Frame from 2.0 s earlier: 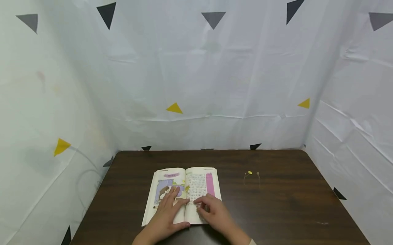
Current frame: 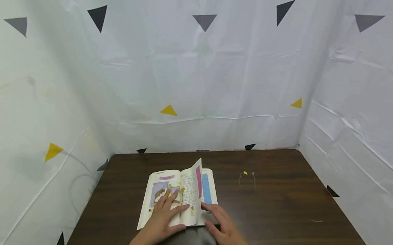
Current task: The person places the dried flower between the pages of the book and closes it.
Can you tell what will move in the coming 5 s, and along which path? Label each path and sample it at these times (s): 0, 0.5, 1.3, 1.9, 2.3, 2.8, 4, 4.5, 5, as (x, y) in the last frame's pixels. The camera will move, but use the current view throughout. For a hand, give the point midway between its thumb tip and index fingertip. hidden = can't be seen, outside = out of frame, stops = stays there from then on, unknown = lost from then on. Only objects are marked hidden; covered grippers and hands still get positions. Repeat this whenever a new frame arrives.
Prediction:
left hand: (190, 211) (187, 206) (168, 196) (188, 210) (188, 209) (182, 202) (188, 207) stops
right hand: (205, 208) (194, 220) (209, 205) (213, 204) (221, 196) (225, 195) (252, 183) (258, 186) (262, 192)

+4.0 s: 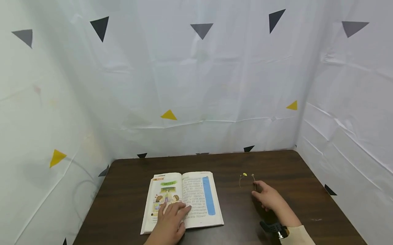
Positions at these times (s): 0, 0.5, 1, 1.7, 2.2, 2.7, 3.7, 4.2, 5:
dried flower with small pale bud: (254, 180) (258, 184) (255, 186) (269, 181) (254, 179) (219, 186) (190, 196) (190, 197) (183, 198)
right hand: (252, 184) (258, 187) (262, 192) (270, 186) (255, 184) (225, 191) (196, 200) (197, 200) (191, 204)

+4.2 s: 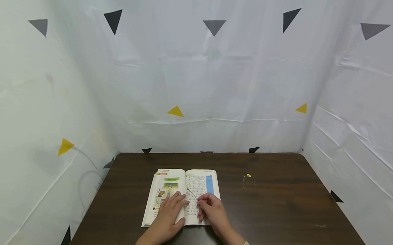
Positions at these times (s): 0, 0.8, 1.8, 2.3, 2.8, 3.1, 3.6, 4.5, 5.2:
left hand: (189, 207) (188, 208) (190, 205) (190, 206) (192, 206) (193, 206) (193, 207) (193, 209) (171, 193)
right hand: (199, 197) (193, 202) (216, 205) (215, 206) (216, 202) (219, 193) (213, 197) (199, 201) (197, 202)

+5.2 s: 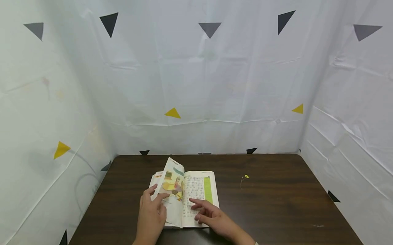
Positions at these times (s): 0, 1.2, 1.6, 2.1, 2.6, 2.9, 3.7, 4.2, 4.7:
dried yellow flower with forked stem: (243, 180) (243, 180) (243, 180) (243, 180) (243, 180) (242, 180) (244, 186) (238, 187) (241, 186)
left hand: (168, 195) (192, 210) stops
right hand: (195, 204) (196, 207) (197, 206) (233, 189) (238, 187) (239, 189) (245, 193) stops

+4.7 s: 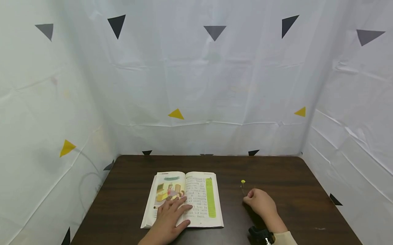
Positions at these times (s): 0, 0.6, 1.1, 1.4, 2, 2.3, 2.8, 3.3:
dried yellow flower with forked stem: (243, 187) (242, 185) (218, 187) (204, 189) (190, 191) (190, 193) (185, 195) (186, 196)
left hand: (194, 210) (193, 210) (193, 210) (193, 210) (193, 209) (190, 207) (165, 206) (158, 203)
right hand: (247, 197) (244, 194) (221, 199) (206, 199) (195, 200) (194, 199) (189, 201) (186, 203)

